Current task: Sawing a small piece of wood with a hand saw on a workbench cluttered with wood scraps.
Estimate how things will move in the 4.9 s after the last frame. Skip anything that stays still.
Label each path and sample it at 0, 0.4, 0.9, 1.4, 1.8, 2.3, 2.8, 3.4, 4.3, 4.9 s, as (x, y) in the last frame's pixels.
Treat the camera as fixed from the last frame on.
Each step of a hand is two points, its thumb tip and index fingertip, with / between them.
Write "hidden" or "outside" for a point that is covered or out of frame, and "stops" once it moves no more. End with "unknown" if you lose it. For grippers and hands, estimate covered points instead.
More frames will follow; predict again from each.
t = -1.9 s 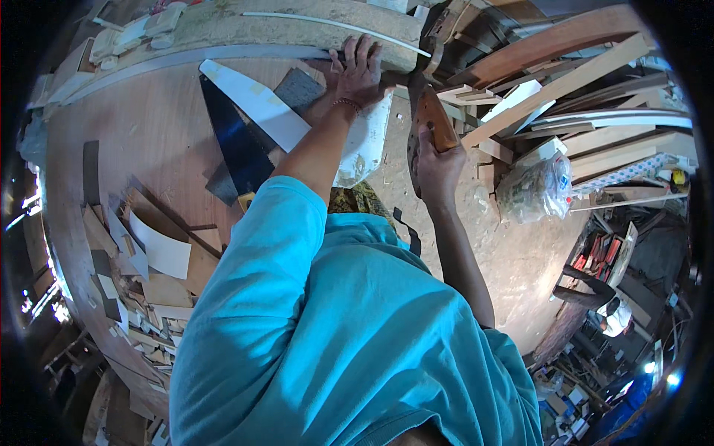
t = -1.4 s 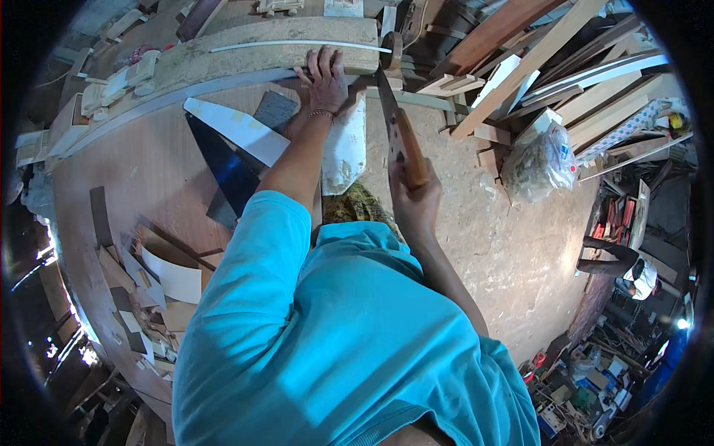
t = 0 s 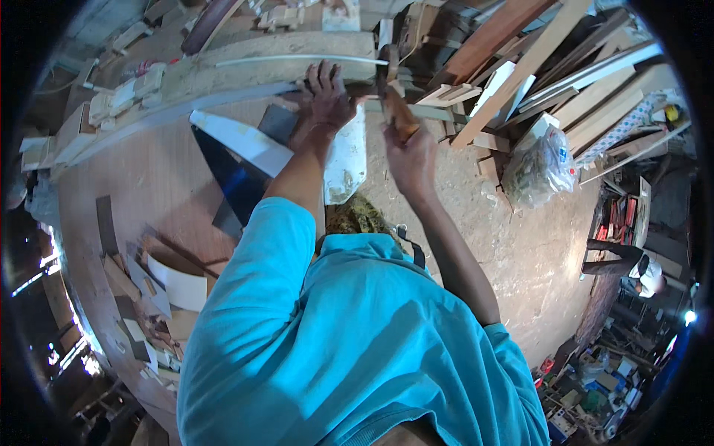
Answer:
left hand: (365, 99)/(339, 68) (366, 102)/(337, 67) (337, 82)/(337, 61) (330, 79)/(337, 62) (336, 80)/(346, 65) (339, 79)/(349, 65) (339, 80)/(349, 65) (342, 111)/(344, 94) (309, 73)/(309, 81) (332, 92)/(337, 83)
right hand: (388, 126)/(404, 129) (387, 129)/(396, 132) (364, 131)/(380, 129) (373, 132)/(388, 133) (378, 135)/(391, 138) (378, 135)/(390, 142) (370, 141)/(385, 149) (374, 138)/(386, 140) (357, 141)/(372, 133) (365, 144)/(379, 136)

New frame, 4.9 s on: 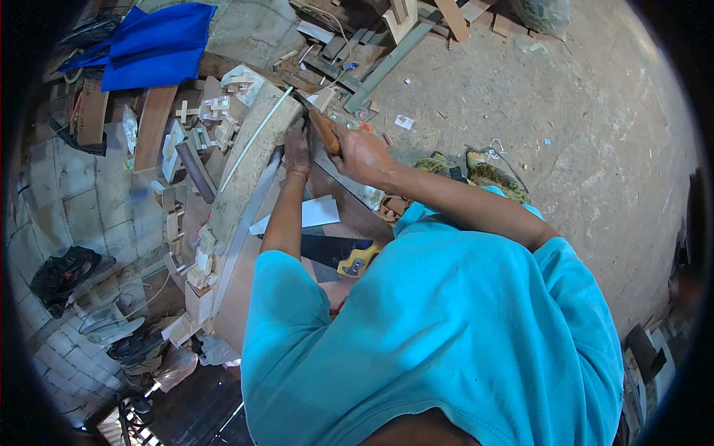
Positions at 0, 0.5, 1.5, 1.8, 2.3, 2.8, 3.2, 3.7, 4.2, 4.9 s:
left hand: (308, 129)/(304, 120) (310, 128)/(308, 120) (314, 125)/(310, 121) (317, 134)/(315, 127) (315, 122)/(313, 118) (320, 119)/(313, 114) (317, 120)/(313, 119) (316, 122)/(311, 122) (318, 123)/(313, 123) (322, 123)/(316, 116)
right hand: (335, 155)/(339, 138) (342, 154)/(349, 141) (345, 169)/(354, 150) (321, 149)/(327, 135) (322, 140)/(331, 126) (324, 138)/(332, 121) (333, 152)/(341, 133) (328, 147)/(333, 129) (333, 149)/(338, 133) (338, 145)/(347, 130)

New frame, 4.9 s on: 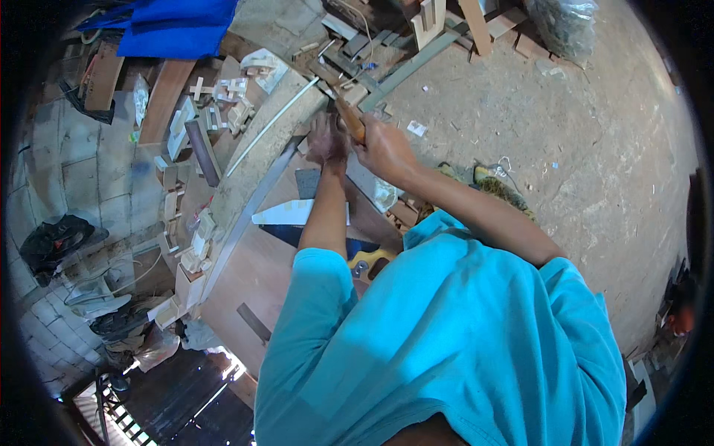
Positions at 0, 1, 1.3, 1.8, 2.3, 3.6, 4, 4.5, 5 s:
hand saw with brown wooden handle: (343, 106) (345, 107) (344, 102) (335, 106) (328, 106) (335, 102) (328, 107) (334, 105) (314, 92)
right hand: (359, 145)/(370, 130) (359, 153)/(367, 133) (346, 153)/(356, 132) (348, 152)/(355, 133) (347, 144)/(356, 125) (344, 144)/(355, 126) (341, 145)/(355, 129) (338, 145)/(354, 130) (310, 109)/(326, 102)

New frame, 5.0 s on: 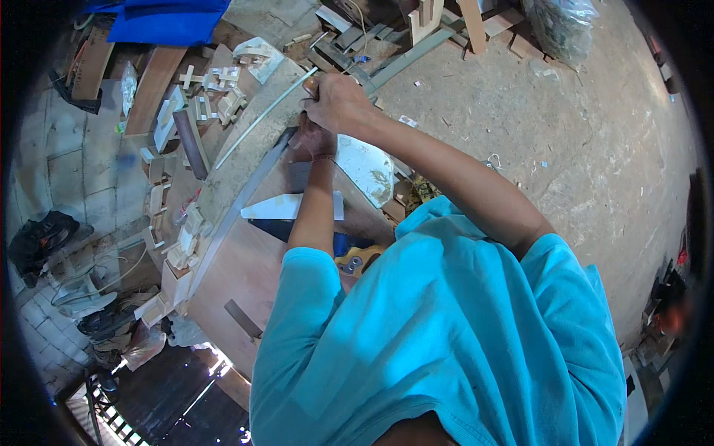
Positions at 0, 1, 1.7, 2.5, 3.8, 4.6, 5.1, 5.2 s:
hand saw with brown wooden handle: (312, 85) (335, 100) (353, 107) (380, 107) (382, 113) (364, 107) (354, 109) (352, 109)
small thin wood strip: hidden (312, 127) (319, 131) (341, 133) (343, 142) (335, 113) (322, 124) (320, 125)
left hand: (329, 116)/(321, 107) (324, 115)/(323, 108) (325, 121)/(325, 113) (359, 115)/(347, 120) (353, 119)/(359, 127) (340, 120)/(333, 108) (333, 117)/(335, 107) (334, 116)/(335, 107)
right hand: (308, 102)/(324, 95) (345, 137)/(359, 128) (372, 145)/(384, 136) (408, 135)/(416, 132) (413, 147)/(420, 143) (391, 147)/(397, 137) (381, 147)/(392, 144) (379, 147)/(390, 145)

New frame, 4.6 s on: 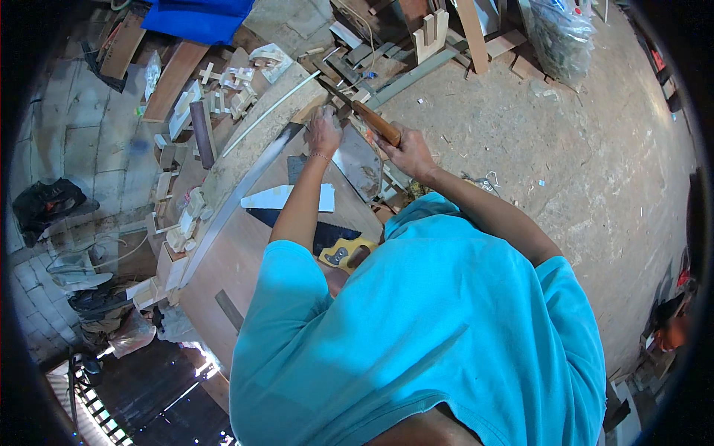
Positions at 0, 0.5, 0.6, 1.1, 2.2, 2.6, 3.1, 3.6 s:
hand saw with brown wooden handle: (357, 107) (348, 109) (347, 109) (335, 104) (343, 110) (343, 106) (352, 118) (340, 108)
small thin wood strip: (335, 117) (323, 125) (321, 127) (320, 122) (322, 122) (318, 122) stops
left hand: (339, 123)/(333, 112) (332, 120)/(335, 111) (333, 119)/(335, 111) (332, 112)/(328, 108) (336, 111)/(333, 107) (327, 112)/(329, 108) stops
right hand: (379, 143)/(385, 136) (370, 143)/(381, 142) (368, 144)/(380, 143) (351, 134)/(364, 133) (366, 141)/(378, 142) (367, 140)/(379, 142) (371, 163)/(381, 159) (356, 151)/(362, 135)

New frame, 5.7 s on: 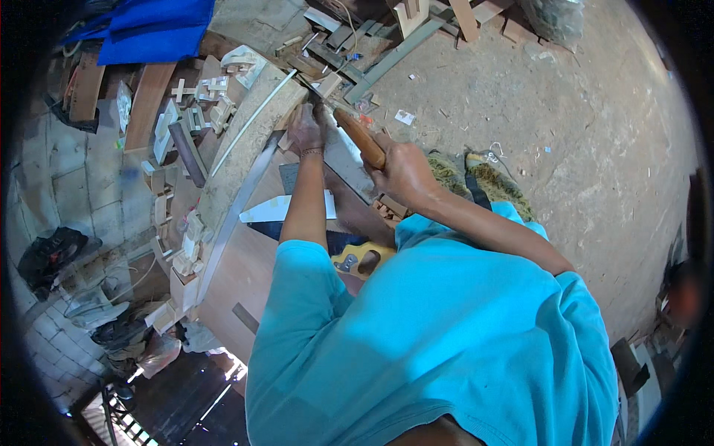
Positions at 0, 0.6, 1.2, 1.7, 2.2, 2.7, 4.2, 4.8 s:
hand saw with brown wooden handle: (338, 115) (330, 103) (326, 104) (328, 101) (327, 99) (324, 95) (334, 98) (330, 98)
right hand: (362, 162)/(364, 147) (359, 152)/(363, 134) (353, 143)/(356, 127) (353, 140)/(355, 125) (351, 140)/(355, 127) (349, 132)/(354, 121) (365, 147)/(368, 134) (354, 141)/(358, 126)

